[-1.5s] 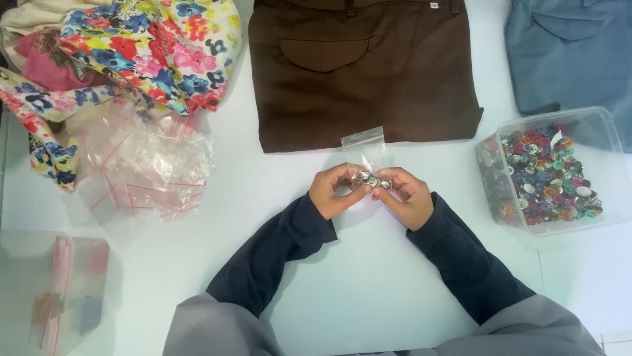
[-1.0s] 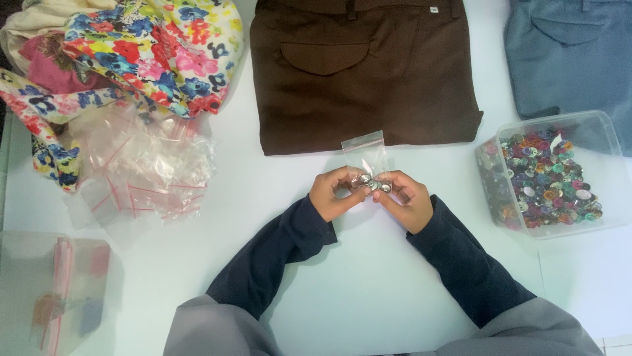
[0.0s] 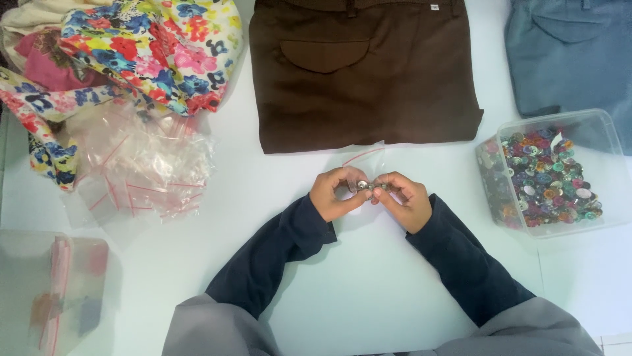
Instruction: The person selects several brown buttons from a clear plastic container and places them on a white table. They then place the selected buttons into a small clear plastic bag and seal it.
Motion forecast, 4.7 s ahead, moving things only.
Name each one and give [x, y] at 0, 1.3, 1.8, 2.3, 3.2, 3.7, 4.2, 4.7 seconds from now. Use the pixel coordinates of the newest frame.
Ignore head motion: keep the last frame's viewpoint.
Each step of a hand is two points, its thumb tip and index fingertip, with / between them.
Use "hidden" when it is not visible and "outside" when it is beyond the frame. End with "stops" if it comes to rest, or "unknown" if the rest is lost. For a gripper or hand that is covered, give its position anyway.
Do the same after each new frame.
small clear zip bag of shiny buttons: [365, 172] [393, 176] [394, 178] [391, 178] [384, 166] [365, 187] [365, 195] [378, 201]
left hand: [370, 194]/[367, 184] [370, 189]/[368, 176] [370, 193]/[366, 181] [367, 186]/[364, 174] [373, 197]/[368, 167] [362, 181]/[362, 182] [360, 181]/[363, 177] [366, 190]/[362, 191]
right hand: [373, 190]/[372, 188] [381, 183]/[381, 177] [374, 191]/[377, 181] [380, 182]/[378, 178] [387, 180]/[384, 169] [377, 191]/[371, 181] [384, 183]/[382, 180] [392, 177]/[390, 181]

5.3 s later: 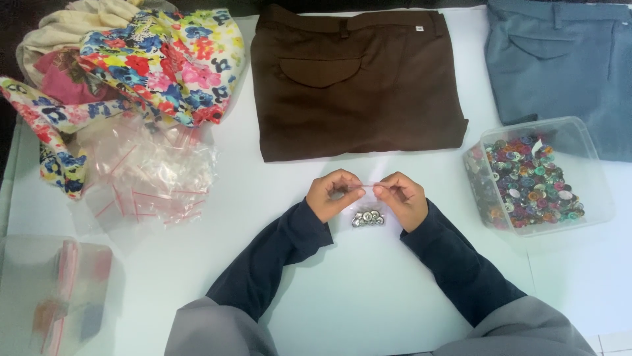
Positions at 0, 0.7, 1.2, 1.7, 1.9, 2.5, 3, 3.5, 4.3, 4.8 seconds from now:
small clear zip bag of shiny buttons: [367, 204] [367, 210] [366, 208] [366, 206] [364, 204] [363, 195] [350, 178] [296, 183] [41, 329] outside
left hand: [363, 193]/[361, 184] [365, 194]/[366, 192] [363, 194]/[362, 186] [360, 190]/[360, 186] [359, 188]/[359, 184] [353, 179]/[352, 175] [337, 168]/[339, 163] [289, 190]/[287, 181] [28, 345]/[33, 336] outside
right hand: [375, 189]/[378, 189] [371, 191]/[370, 191] [376, 187]/[375, 190] [376, 188]/[374, 187] [372, 193]/[374, 184] [380, 182]/[376, 180] [358, 180]/[355, 175] [299, 197]/[299, 183] [58, 329]/[55, 328] [24, 292]/outside

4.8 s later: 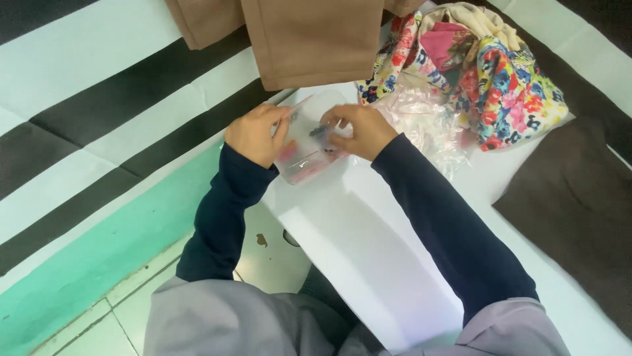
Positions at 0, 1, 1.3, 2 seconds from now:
small clear zip bag of shiny buttons: [312, 132] [295, 148] [295, 149] [300, 145]
left hand: [284, 118]/[289, 116] [274, 155]/[281, 137] [274, 146]/[282, 133] [292, 157]/[289, 146]
right hand: [330, 139]/[324, 121] [317, 161]/[306, 155] [306, 150]/[302, 152] [312, 148]/[308, 139]

